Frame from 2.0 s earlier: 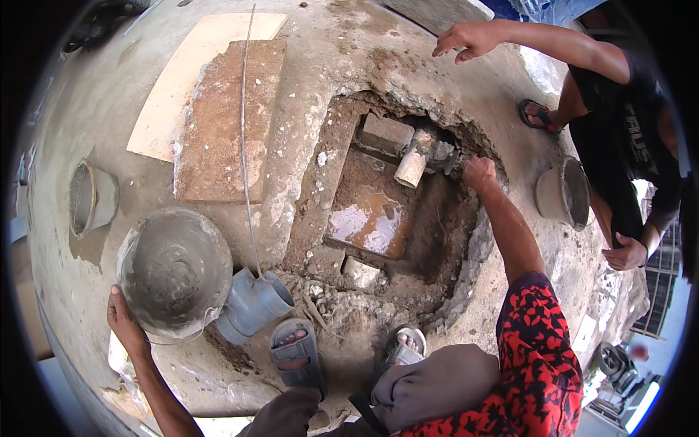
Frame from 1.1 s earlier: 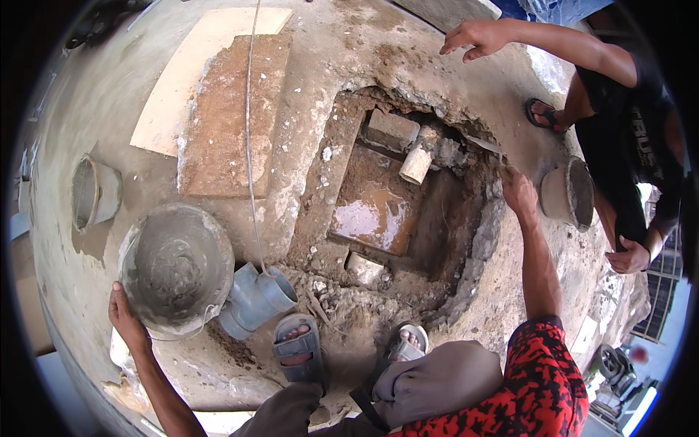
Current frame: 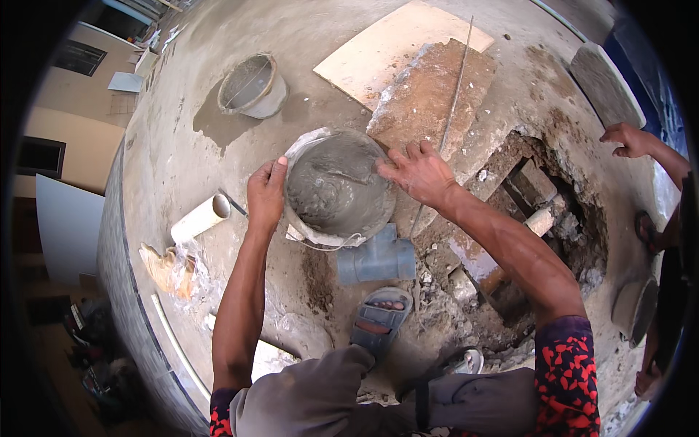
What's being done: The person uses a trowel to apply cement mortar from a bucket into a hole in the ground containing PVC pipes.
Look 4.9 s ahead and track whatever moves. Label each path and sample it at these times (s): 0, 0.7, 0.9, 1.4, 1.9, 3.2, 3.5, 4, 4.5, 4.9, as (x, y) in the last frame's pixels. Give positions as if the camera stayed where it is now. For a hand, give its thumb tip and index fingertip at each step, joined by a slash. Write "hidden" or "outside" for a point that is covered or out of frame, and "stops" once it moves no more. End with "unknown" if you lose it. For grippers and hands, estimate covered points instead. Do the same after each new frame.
trowel with wooden handle: (360, 166) (347, 200) (345, 198) (499, 210) (514, 194) (537, 192) (531, 179) (528, 175) (353, 178) (344, 170)
gray bucket of cement mortar: (339, 188) (344, 185) (339, 187) (323, 194) (325, 191) (321, 193) (322, 191) (329, 192) (329, 187) (314, 184)
left hand: (283, 158)/(291, 173) (292, 152)/(297, 165) (285, 155)/(291, 164) (257, 170)/(269, 180) (259, 165)/(269, 176) (254, 169)/(267, 174) (256, 164)/(268, 170) (267, 168)/(277, 174) (273, 159)/(280, 171) (262, 161)/(267, 166)
right hand: (404, 174)/(386, 162) (403, 186)/(379, 177) (407, 202)/(386, 183) (500, 259)/(512, 236) (497, 211)/(500, 209) (554, 227)/(548, 204) (536, 185)/(538, 182) (560, 227)/(558, 197) (391, 184)/(377, 173) (366, 201)/(364, 196)

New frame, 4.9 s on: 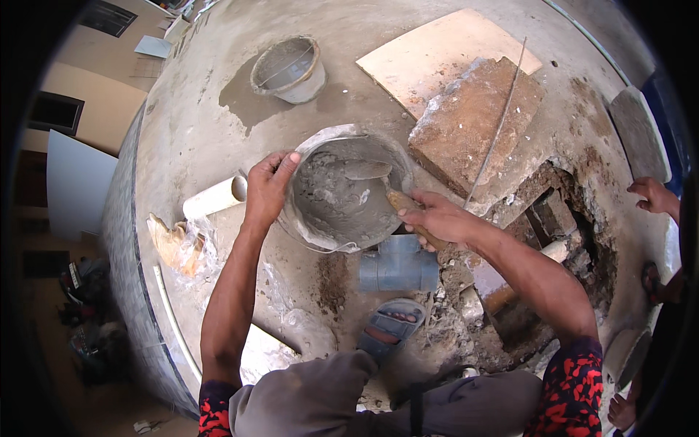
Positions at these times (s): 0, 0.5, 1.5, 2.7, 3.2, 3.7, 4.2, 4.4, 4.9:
trowel with wooden handle: (382, 178) (363, 203) (363, 181) (393, 157) (378, 179) (389, 186) (365, 199) (362, 198) (498, 230)
gray bucket of cement mortar: (348, 187) (348, 184) (359, 179) (361, 175) (356, 178) (365, 183) (362, 178) (331, 168) (331, 165)
left hand: (297, 155)/(299, 160) (306, 154)/(306, 152) (337, 132)/(328, 140) (336, 126)/(325, 136) (329, 131)/(318, 143) (354, 138)/(343, 147) (327, 135)/(323, 144) (276, 135)/(280, 141) (283, 133)/(280, 118)
right hand: (402, 215)/(398, 207) (397, 229)/(401, 213) (411, 205)/(397, 182) (422, 186)/(420, 166) (416, 206)/(410, 192) (426, 205)/(408, 188) (403, 228)/(399, 203) (401, 232)/(396, 206) (505, 279)/(515, 257)

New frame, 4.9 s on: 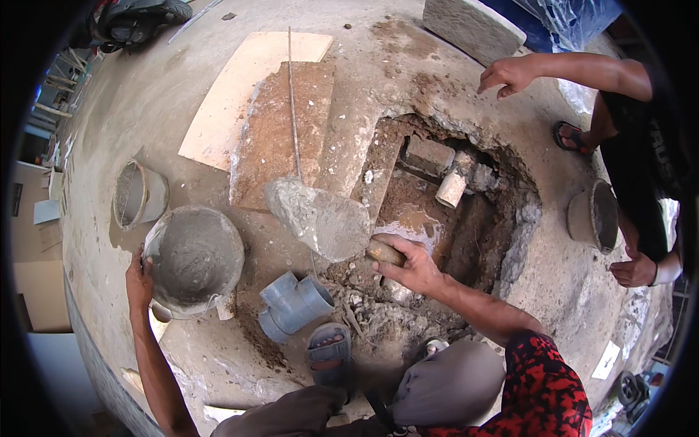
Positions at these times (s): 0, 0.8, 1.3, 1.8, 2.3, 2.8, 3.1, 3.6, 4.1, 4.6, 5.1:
trowel with wooden handle: (341, 229) (404, 167) (400, 164) (418, 154) (420, 186) (438, 169) (442, 165) (428, 164) (428, 163) (413, 169) (411, 168)
left hand: (150, 259)/(143, 247) (308, 147)/(283, 129) (311, 146)/(287, 127) unknown
right hand: (377, 266)/(376, 240) (395, 184)/(393, 188) (390, 165)/(383, 168) (422, 154)/(415, 155) (424, 217)/(428, 209) (453, 202)/(456, 195) (458, 196)/(462, 185) (442, 194)/(444, 173) (442, 192)/(445, 176) (421, 190)/(426, 179) (419, 189)/(425, 180)

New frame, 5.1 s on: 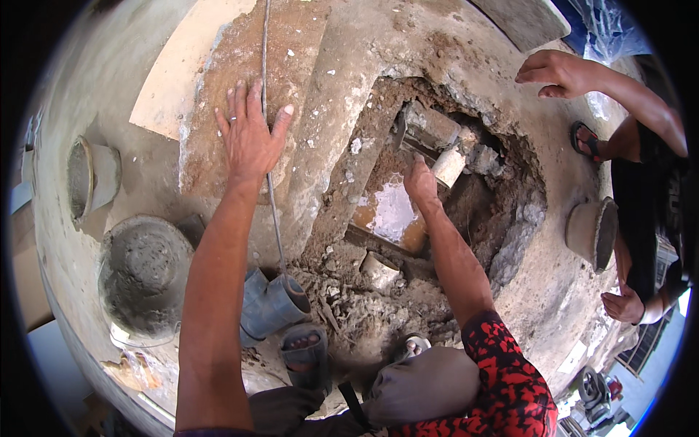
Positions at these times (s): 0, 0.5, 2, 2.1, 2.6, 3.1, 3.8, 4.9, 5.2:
trowel with wooden handle: (401, 140) (405, 171) (397, 151) (397, 153) (399, 158) (414, 248) (222, 309) (401, 283) (444, 250)
gray bucket of cement mortar: (145, 277) (145, 277) (145, 277) (145, 277) (145, 277) (145, 277) (143, 283) (120, 235) (122, 223)
left hand: (288, 108)/(254, 80) (283, 111)/(250, 84) (277, 115)/(250, 86) (277, 116)/(249, 87) (277, 115)/(246, 87) (267, 104)/(235, 80) (103, 300)/(83, 290) (88, 270)/(97, 274) (83, 245)/(84, 248)
right hand: (408, 165)/(416, 154) (417, 199)/(421, 184) (399, 157)/(404, 163) (397, 157)/(403, 163) (411, 184)/(411, 174) (426, 291)/(435, 275) (275, 325)/(267, 294) (420, 325)/(426, 298) (436, 273)/(446, 263)

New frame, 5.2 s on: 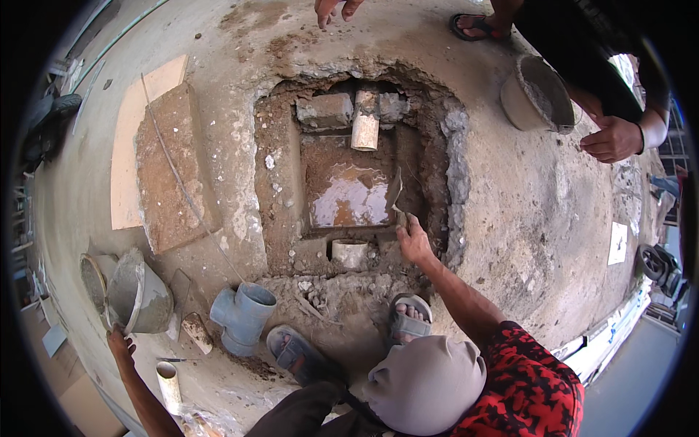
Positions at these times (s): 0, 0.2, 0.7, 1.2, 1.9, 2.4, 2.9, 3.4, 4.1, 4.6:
trowel with wooden handle: (396, 201) (402, 153) (398, 156) (401, 155) (418, 143) (406, 158) (443, 145) (444, 134) (430, 180) (420, 176)
gray bucket of cement mortar: (138, 296) (142, 285) (141, 280) (130, 266) stops
left hand: (113, 321)/(117, 325) (114, 305)/(109, 310) (109, 288)/(104, 291) (135, 228)/(112, 206) (202, 219)/(186, 176) (196, 222)/(178, 178) (199, 222)/(182, 179) (199, 219)/(182, 179) stops
right hand: (399, 225)/(408, 212) (396, 171)/(408, 166) (395, 175)/(407, 170) (401, 173)/(412, 166) (415, 165)/(422, 165) (416, 187)/(425, 170) (445, 171)/(451, 151) (452, 166)/(453, 157) (447, 196)/(444, 175) (437, 219)/(438, 196)

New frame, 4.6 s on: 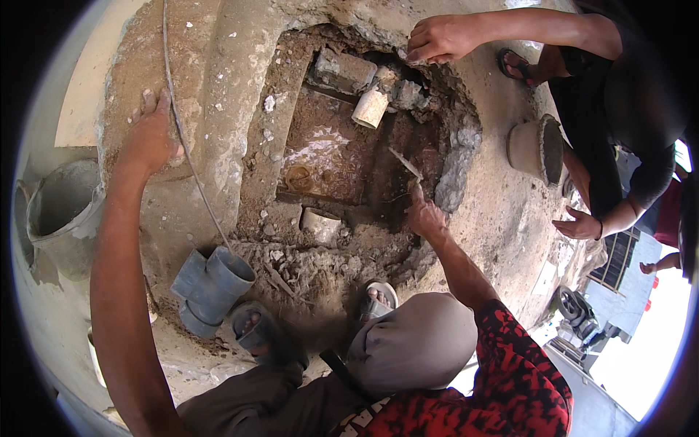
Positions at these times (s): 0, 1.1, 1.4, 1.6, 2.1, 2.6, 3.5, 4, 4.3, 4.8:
trowel with wooden handle: (411, 172) (444, 183) (430, 189) (404, 227) (418, 237) (402, 214) (427, 186) (431, 186) (420, 174) (445, 156)
left hand: (168, 151)/(162, 92) (169, 148)/(163, 91) (168, 149)/(164, 92) (153, 159)/(151, 102) (169, 144)/(164, 88) (166, 143)/(162, 89) (163, 149)/(163, 93) (176, 138)/(174, 80) (166, 145)/(160, 89) (169, 137)/(165, 81)
right hand: (415, 217)/(420, 196) (417, 216)/(425, 216) (411, 228)/(421, 225) (404, 250)/(407, 246) (442, 280)/(439, 255) (435, 235)/(426, 223) (453, 200)/(442, 191) (454, 192)/(452, 184) (447, 188)/(452, 185) (463, 172)/(461, 165)

